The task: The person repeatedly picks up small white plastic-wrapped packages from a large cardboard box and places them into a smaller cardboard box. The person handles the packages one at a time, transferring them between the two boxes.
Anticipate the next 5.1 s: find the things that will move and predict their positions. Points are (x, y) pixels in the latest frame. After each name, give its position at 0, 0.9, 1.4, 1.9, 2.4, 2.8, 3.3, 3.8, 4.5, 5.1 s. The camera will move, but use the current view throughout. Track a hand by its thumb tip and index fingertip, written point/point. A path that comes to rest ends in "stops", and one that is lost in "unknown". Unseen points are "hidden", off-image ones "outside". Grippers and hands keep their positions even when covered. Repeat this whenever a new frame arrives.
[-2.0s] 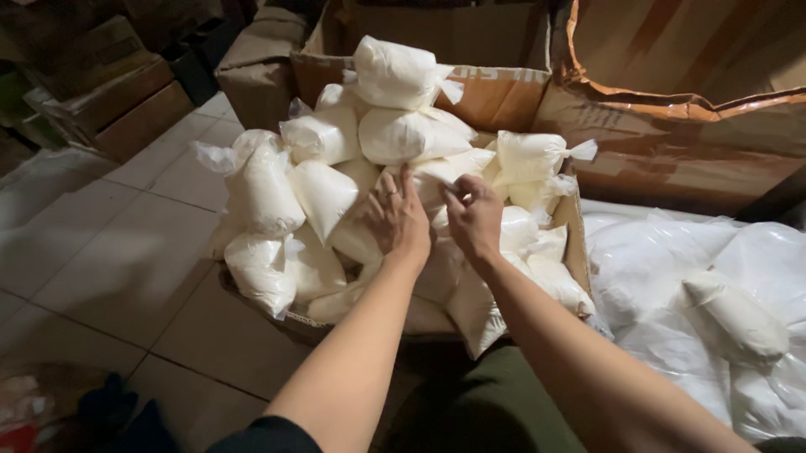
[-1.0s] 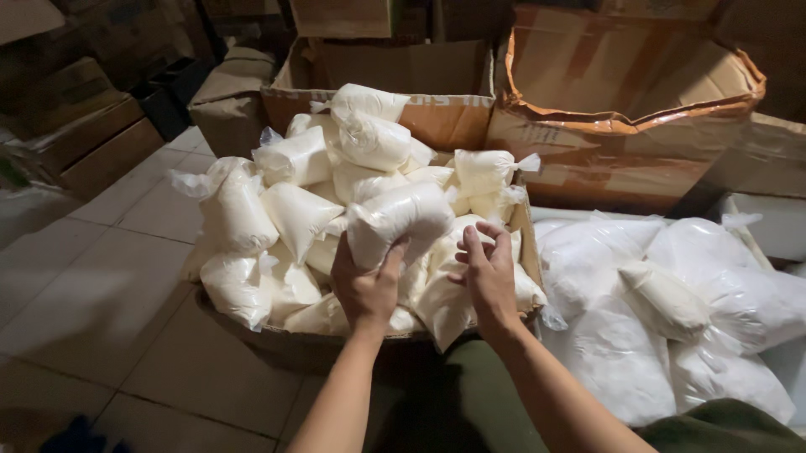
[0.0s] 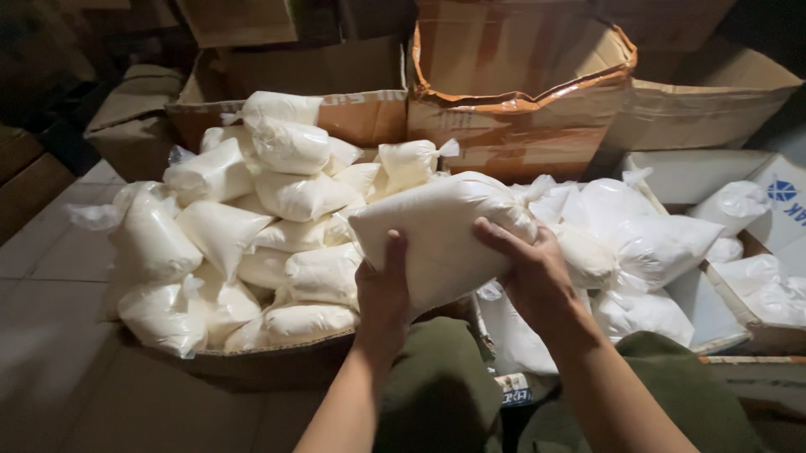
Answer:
large knotted bag of white powder: (443, 237) (640, 256) (744, 283) outside outside outside outside outside hidden hidden
left hand: (395, 233)/(405, 233) (575, 227)/(585, 246) (692, 245)/(687, 252) outside outside outside outside outside (804, 450)/(789, 434) (791, 433)/(778, 429)
right hand: (487, 223)/(482, 203) (703, 235)/(680, 216) outside outside outside outside outside outside (760, 428)/(765, 442) (783, 436)/(795, 430)

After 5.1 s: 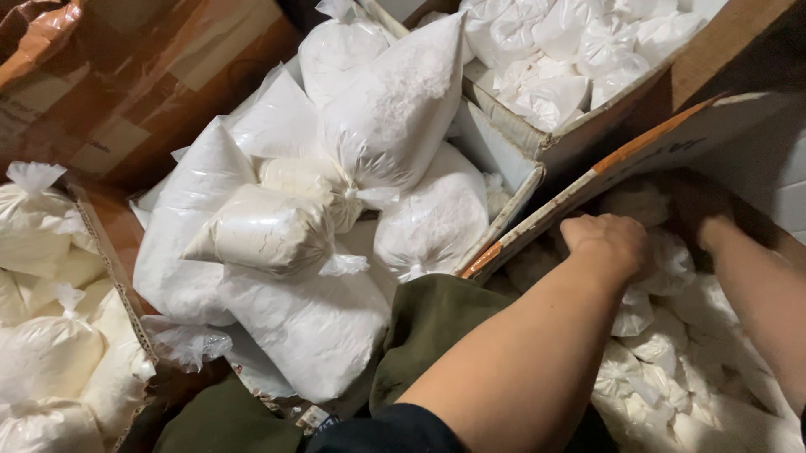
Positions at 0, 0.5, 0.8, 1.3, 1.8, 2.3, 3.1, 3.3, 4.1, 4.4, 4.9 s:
left hand: (633, 253)/(625, 245) (672, 214)/(669, 206) (672, 192)/(673, 182) (667, 201)/(663, 193) (652, 211)/(647, 202) (655, 239)/(651, 225) (595, 302)/(605, 251) (535, 343)/(556, 275) outside outside outside
right hand: (656, 197)/(669, 178) (653, 219)/(646, 185) (654, 213)/(652, 182) (664, 211)/(664, 189) (661, 211)/(661, 200) (649, 228)/(648, 225) (621, 257)/(610, 238) (605, 272)/(597, 243) outside/(35, 393) outside outside

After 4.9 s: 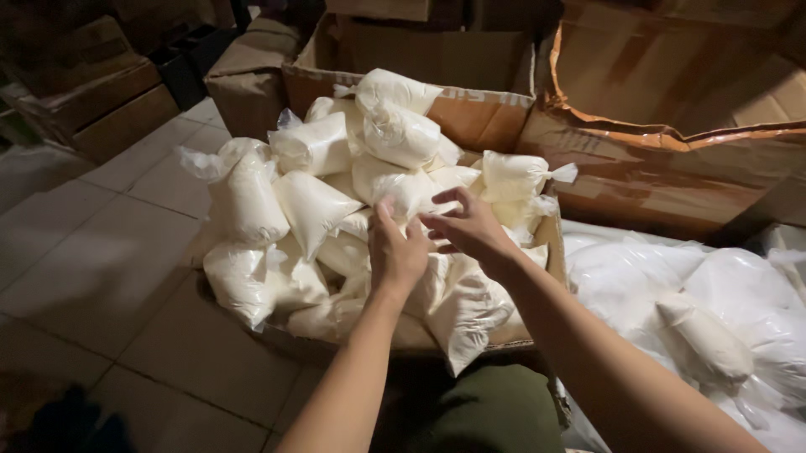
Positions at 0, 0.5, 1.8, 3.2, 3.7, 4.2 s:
large knotted bag of white powder: (397, 186) (390, 185) (466, 262) (731, 444) outside outside
left hand: (415, 218)/(390, 196) (387, 201)/(379, 206) (464, 242)/(460, 248) outside/(769, 419) outside/(800, 450) outside
right hand: (424, 216)/(434, 202) (392, 196)/(422, 195) (454, 316)/(474, 311) outside outside outside

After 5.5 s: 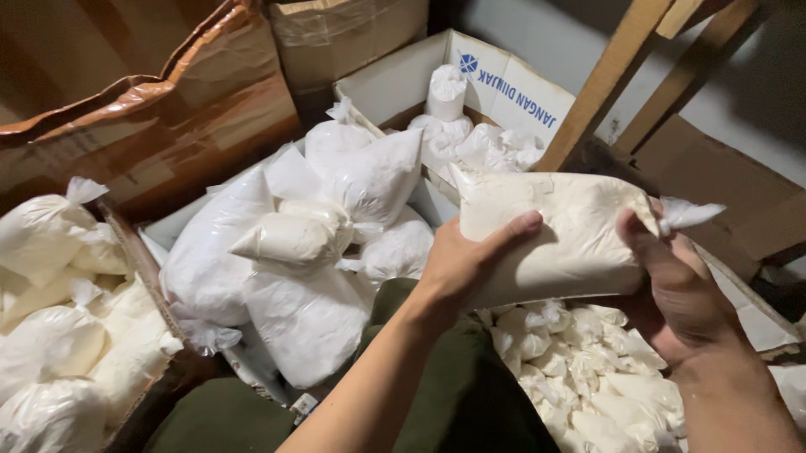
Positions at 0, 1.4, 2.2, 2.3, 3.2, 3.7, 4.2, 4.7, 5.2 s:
large knotted bag of white powder: (554, 237) (624, 267) (564, 249) (559, 245) (541, 245) (546, 253) (546, 253) (546, 253) hidden
left hand: (532, 220)/(525, 215) (580, 241)/(561, 258) (553, 252)/(531, 244) (555, 252)/(532, 242) (549, 239)/(544, 252) (540, 278)/(533, 264) (534, 286)/(530, 275) (529, 273)/(532, 271) (492, 253)/(477, 261)
right hand: (628, 214)/(603, 210) (641, 260)/(669, 244) (575, 256)/(587, 236) (570, 256)/(577, 245) (545, 273)/(544, 260) (567, 275)/(570, 268) (562, 282)/(562, 273) (566, 293)/(558, 288) (515, 256)/(512, 259)

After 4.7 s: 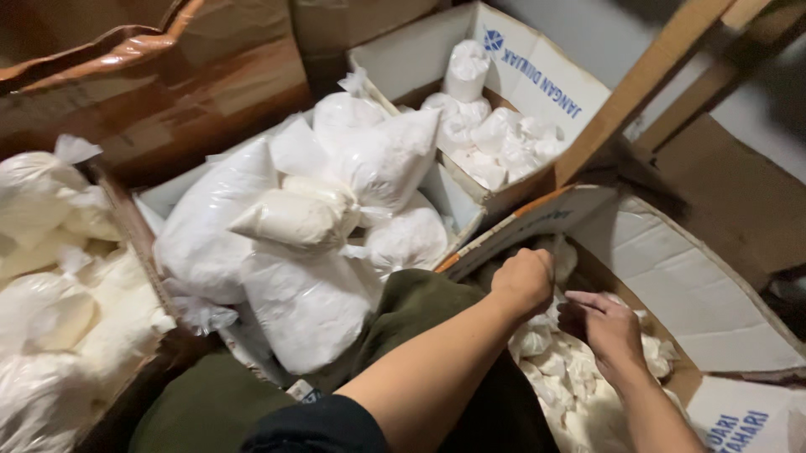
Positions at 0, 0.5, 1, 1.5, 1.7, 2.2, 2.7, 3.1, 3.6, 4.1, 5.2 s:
left hand: (541, 277)/(543, 275) (511, 259)/(492, 264) (316, 297)/(332, 270) (57, 415)/(88, 364) outside outside outside outside outside outside outside
right hand: (576, 301)/(568, 294) (532, 261)/(527, 263) (370, 245)/(378, 266) (133, 329)/(162, 347) (46, 381)/(82, 398) outside outside outside outside outside outside

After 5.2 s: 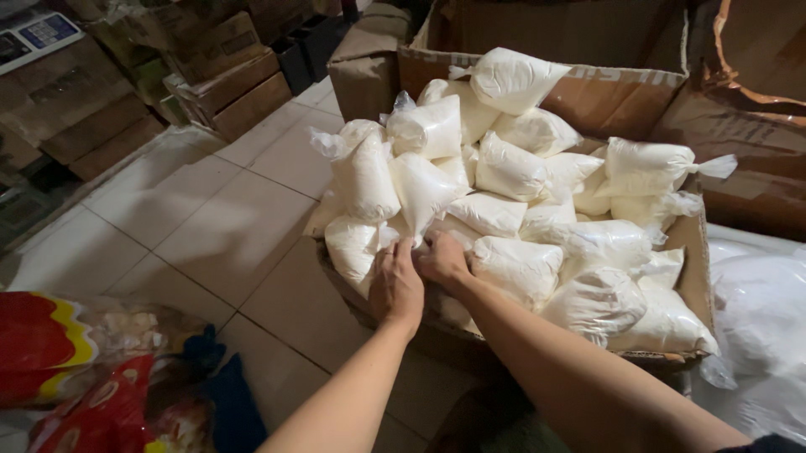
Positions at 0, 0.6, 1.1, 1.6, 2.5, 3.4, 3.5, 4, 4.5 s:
small oblong bag of white powder: (366, 176) (366, 176) (365, 161) (377, 177) (581, 195) (596, 201) (596, 201) (596, 201) hidden
small pointed bag of white powder: (424, 189) (424, 189) (424, 189) (424, 189) (413, 185) (499, 188) (525, 186) (641, 195) (570, 179)
left hand: (406, 260)/(408, 241) (405, 259)/(413, 238) (391, 177)/(339, 149) (399, 196)/(345, 166) (432, 186)/(378, 171) (475, 175)/(484, 175) (480, 169)/(495, 181) (467, 214)/(433, 192) (385, 185)/(344, 178)
right hand: (416, 254)/(420, 242) (430, 253)/(433, 238) (429, 253)/(435, 231) (414, 264)/(441, 210) (546, 185)/(544, 198) (478, 200)/(490, 187) (510, 190)/(518, 175) (617, 188)/(684, 173) (491, 188)/(517, 150)

